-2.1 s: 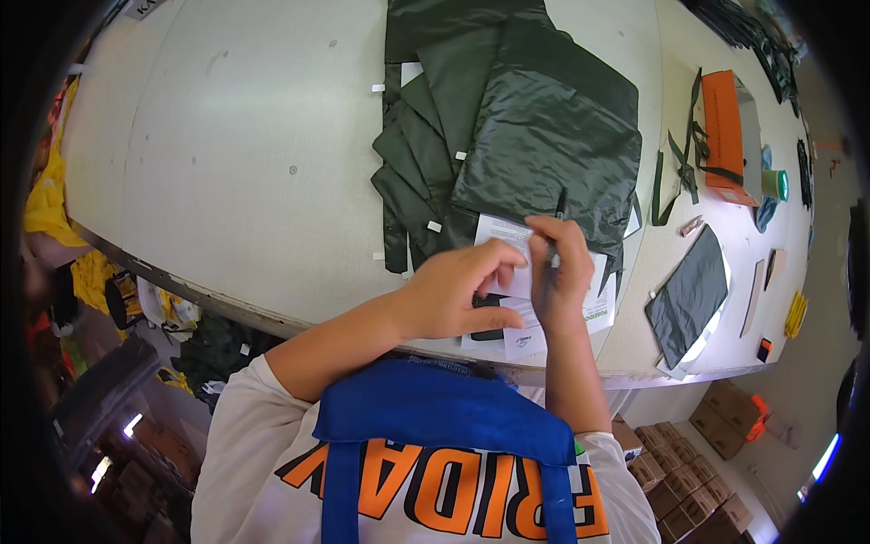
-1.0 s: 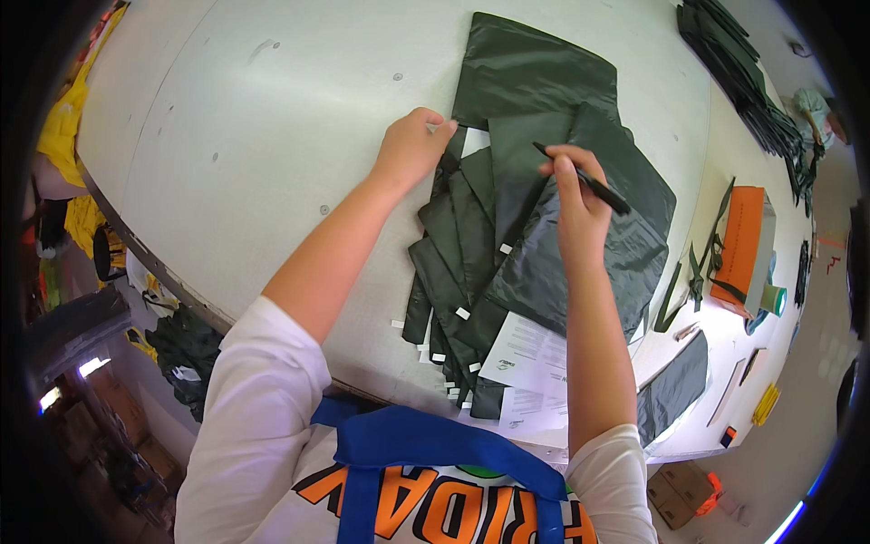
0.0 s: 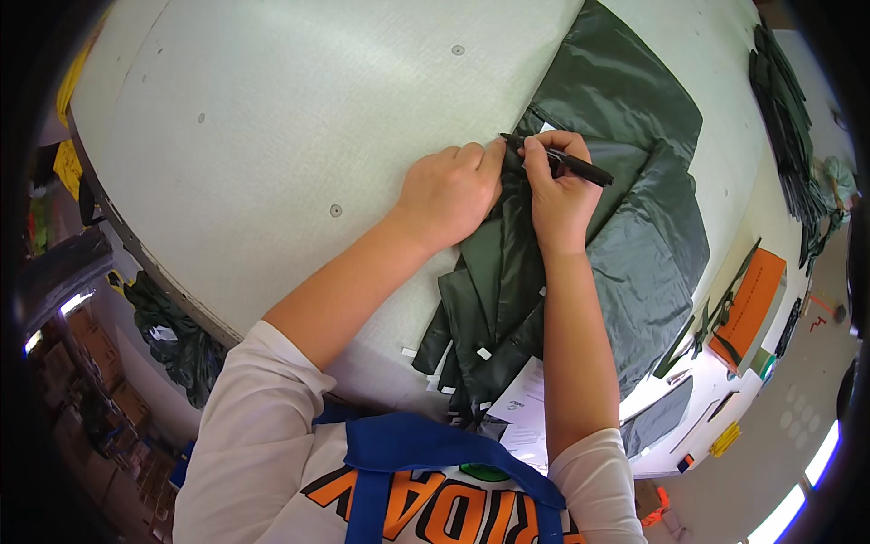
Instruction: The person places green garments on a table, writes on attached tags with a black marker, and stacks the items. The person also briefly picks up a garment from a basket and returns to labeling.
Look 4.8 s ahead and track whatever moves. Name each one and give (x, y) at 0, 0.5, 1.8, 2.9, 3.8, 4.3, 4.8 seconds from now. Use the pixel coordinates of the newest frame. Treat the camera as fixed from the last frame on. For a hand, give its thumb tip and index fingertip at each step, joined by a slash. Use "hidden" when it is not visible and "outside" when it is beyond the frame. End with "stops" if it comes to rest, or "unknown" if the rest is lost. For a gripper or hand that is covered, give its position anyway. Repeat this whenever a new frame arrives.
black marker: (560, 159) (601, 173) (575, 381) (529, 436) (506, 433) (454, 374) (481, 410)
left hand: (488, 172)/(498, 144) (490, 171)/(499, 145) (464, 352)/(470, 346) (452, 405)/(479, 396) (410, 381)/(427, 372) (397, 360)/(411, 345) (411, 388)/(434, 377)
right hand: (528, 140)/(535, 144) (572, 145)/(577, 147) (531, 346)/(545, 349) (501, 409)/(512, 416) (470, 403)/(481, 408) (430, 361)/(435, 360) (458, 391)/(464, 391)

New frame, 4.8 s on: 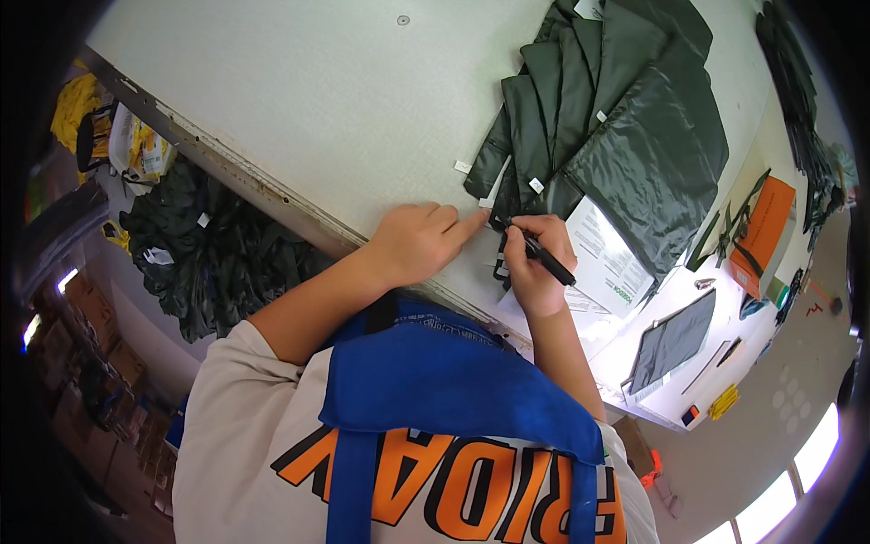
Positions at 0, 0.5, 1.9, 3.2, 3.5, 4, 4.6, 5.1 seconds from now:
black marker: (537, 252) (531, 242) (587, 269) (541, 293) (540, 285) (543, 270) (557, 306) (543, 296)
fanned stack of green garments with white tags: (551, 102) (551, 102) (548, 136) (547, 148) stops
left hand: (453, 234)/(483, 213) (455, 228)/(480, 207) (459, 240)/(494, 221) (499, 267)/(503, 249) (509, 254)/(501, 239) (509, 241)/(501, 234) (496, 241)/(491, 247) (494, 244)/(490, 248)
right hand: (510, 230)/(518, 225) (506, 222)/(513, 217) (567, 263)/(586, 241) (543, 267)/(547, 251) (533, 262)/(546, 246) (529, 255)/(557, 240) (536, 275)/(547, 273) (522, 269)/(531, 273)

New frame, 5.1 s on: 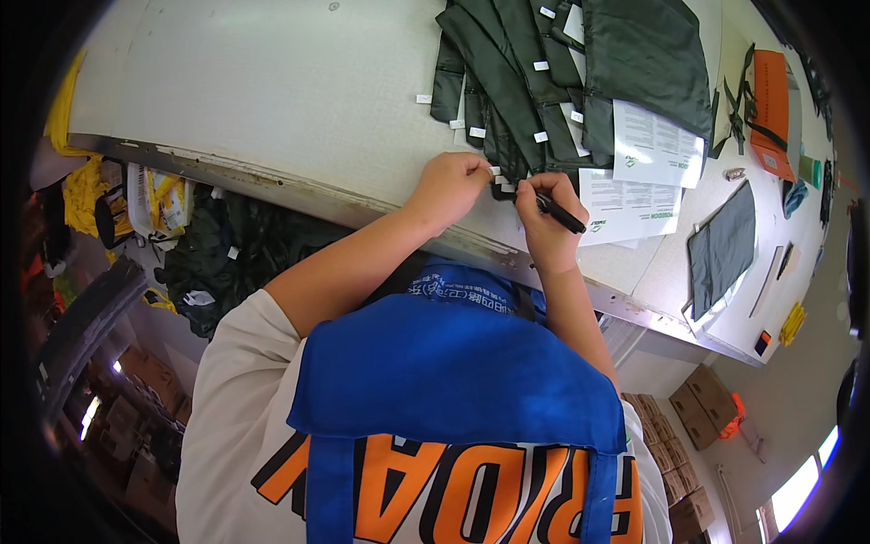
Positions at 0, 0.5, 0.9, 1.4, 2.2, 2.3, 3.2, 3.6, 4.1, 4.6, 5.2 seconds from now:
black marker: (553, 209) (556, 221) (563, 238) (567, 240) (580, 246) (589, 253) (565, 248) (566, 259) (524, 222) (545, 235) (593, 216)
left hand: (488, 173)/(488, 181) (497, 181)/(490, 188) (504, 197)/(497, 205) (501, 192)/(492, 196) (525, 189)/(521, 195) (526, 190)/(521, 194) (507, 219)/(524, 203) (502, 211)/(515, 197) (454, 208)/(475, 187) (459, 207)/(475, 188) (505, 214)/(506, 197)
right hand: (521, 187)/(532, 189) (522, 197)/(533, 199) (532, 209)/(543, 211) (542, 213)/(553, 218) (552, 215)/(564, 219) (558, 218)/(571, 222) (545, 219)/(555, 223) (549, 228)/(558, 234) (499, 202)/(512, 204) (511, 208)/(523, 206) (574, 214)/(588, 194)

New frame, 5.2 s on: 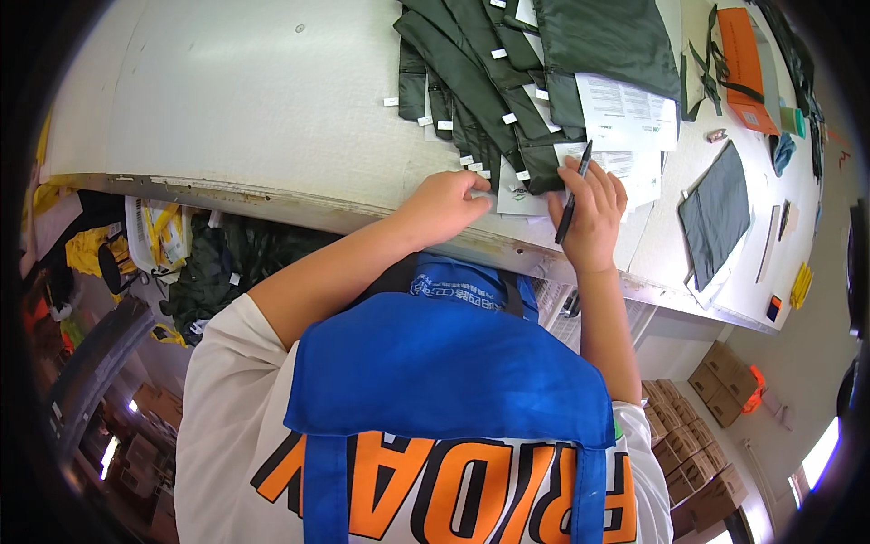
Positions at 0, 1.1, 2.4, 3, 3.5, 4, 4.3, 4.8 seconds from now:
black marker: (574, 192) (602, 196) (620, 118) (595, 121) (636, 148) (619, 150) (643, 131) (645, 125)
dark green folded garment with paper insert: (606, 38) (617, 31) (630, 14) stops
left hand: (486, 203)/(486, 187) (496, 144)/(496, 133) (524, 103)/(519, 110) (524, 97)/(517, 106) (534, 147)/(556, 127) (534, 149)/(552, 128) (531, 148)/(552, 127) (527, 137)/(535, 113)
right hand: (555, 194)/(564, 170) (589, 187)/(591, 179) (609, 111)/(613, 100) (585, 118)/(594, 103) (594, 125)/(601, 122) (583, 135)/(592, 132) (629, 119)/(639, 103) (612, 117)/(637, 99)

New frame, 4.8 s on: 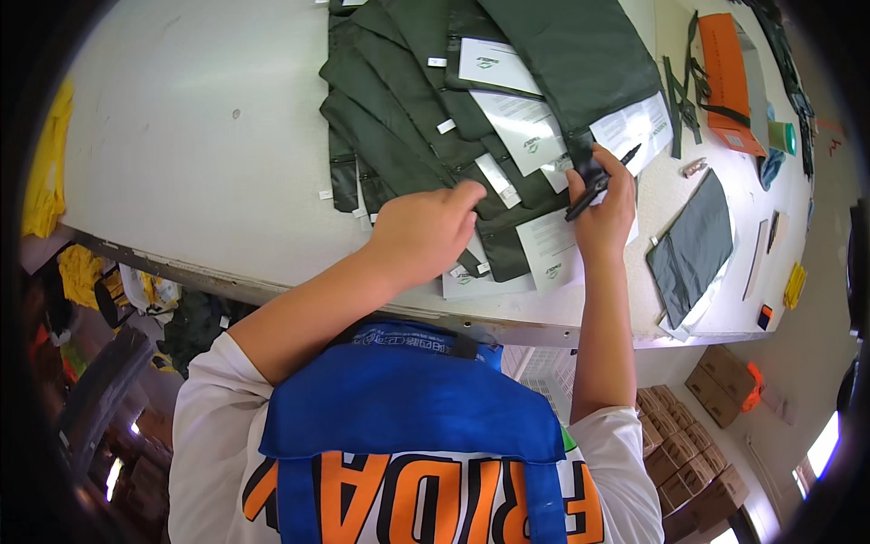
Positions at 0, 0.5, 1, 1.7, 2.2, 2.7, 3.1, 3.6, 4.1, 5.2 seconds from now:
black marker: (601, 185) (517, 140) (500, 135) (507, 186) (535, 237) (534, 241) (542, 251) (547, 259) (499, 263) (508, 268)
dark green folded garment with paper insert: (585, 57) (556, 46) stops
fanned stack of green garments with white tags: (404, 116) (404, 116) (404, 116) (406, 116) (411, 120) (411, 120) (411, 120) (411, 120) (416, 126) (436, 134)
left hand: (465, 218)/(473, 189) (434, 170)/(444, 132) (435, 172)/(441, 137) (419, 179)/(427, 161) (442, 210)/(459, 193) (459, 206)/(478, 188) (451, 230)/(469, 212) (444, 236)/(456, 217) (410, 202)/(412, 196) (415, 232)/(421, 218)
right hand: (563, 178)/(591, 156) (478, 130)/(484, 118) (462, 131)/(471, 127) (487, 193)/(487, 166) (499, 216)/(499, 190) (498, 227)/(513, 229) (503, 227)/(518, 230) (507, 231)/(520, 227) (486, 257)/(484, 244) (485, 261)/(493, 242)

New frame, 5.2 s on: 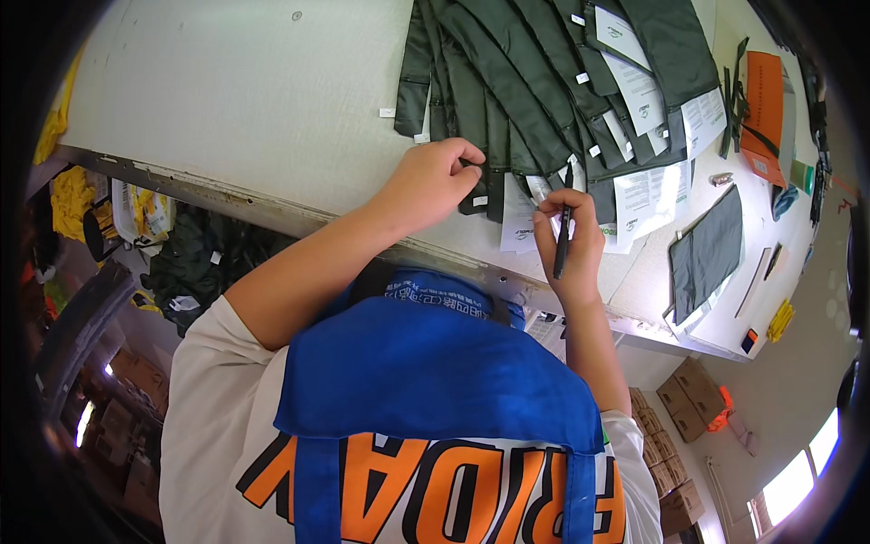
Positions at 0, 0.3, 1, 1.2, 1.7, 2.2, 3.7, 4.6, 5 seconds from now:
black marker: (563, 227) (531, 216) (564, 221) (521, 207) (530, 204) (557, 214) (540, 222) (533, 222) (558, 243)
left hand: (473, 172)/(479, 161) (475, 187)/(489, 174) (444, 187)/(451, 169) (452, 189)/(456, 168) (454, 181)/(471, 162) (455, 169)/(472, 151) (449, 209)/(478, 189) (450, 207)/(481, 186) (447, 198)/(461, 179)
right hand: (539, 216)/(554, 198) (511, 215)/(529, 191) (552, 208)/(563, 189) (504, 210)/(515, 183) (534, 195)/(534, 175) (548, 198)/(556, 186) (506, 203)/(513, 198) (504, 203)/(512, 197) (518, 218)/(529, 213)

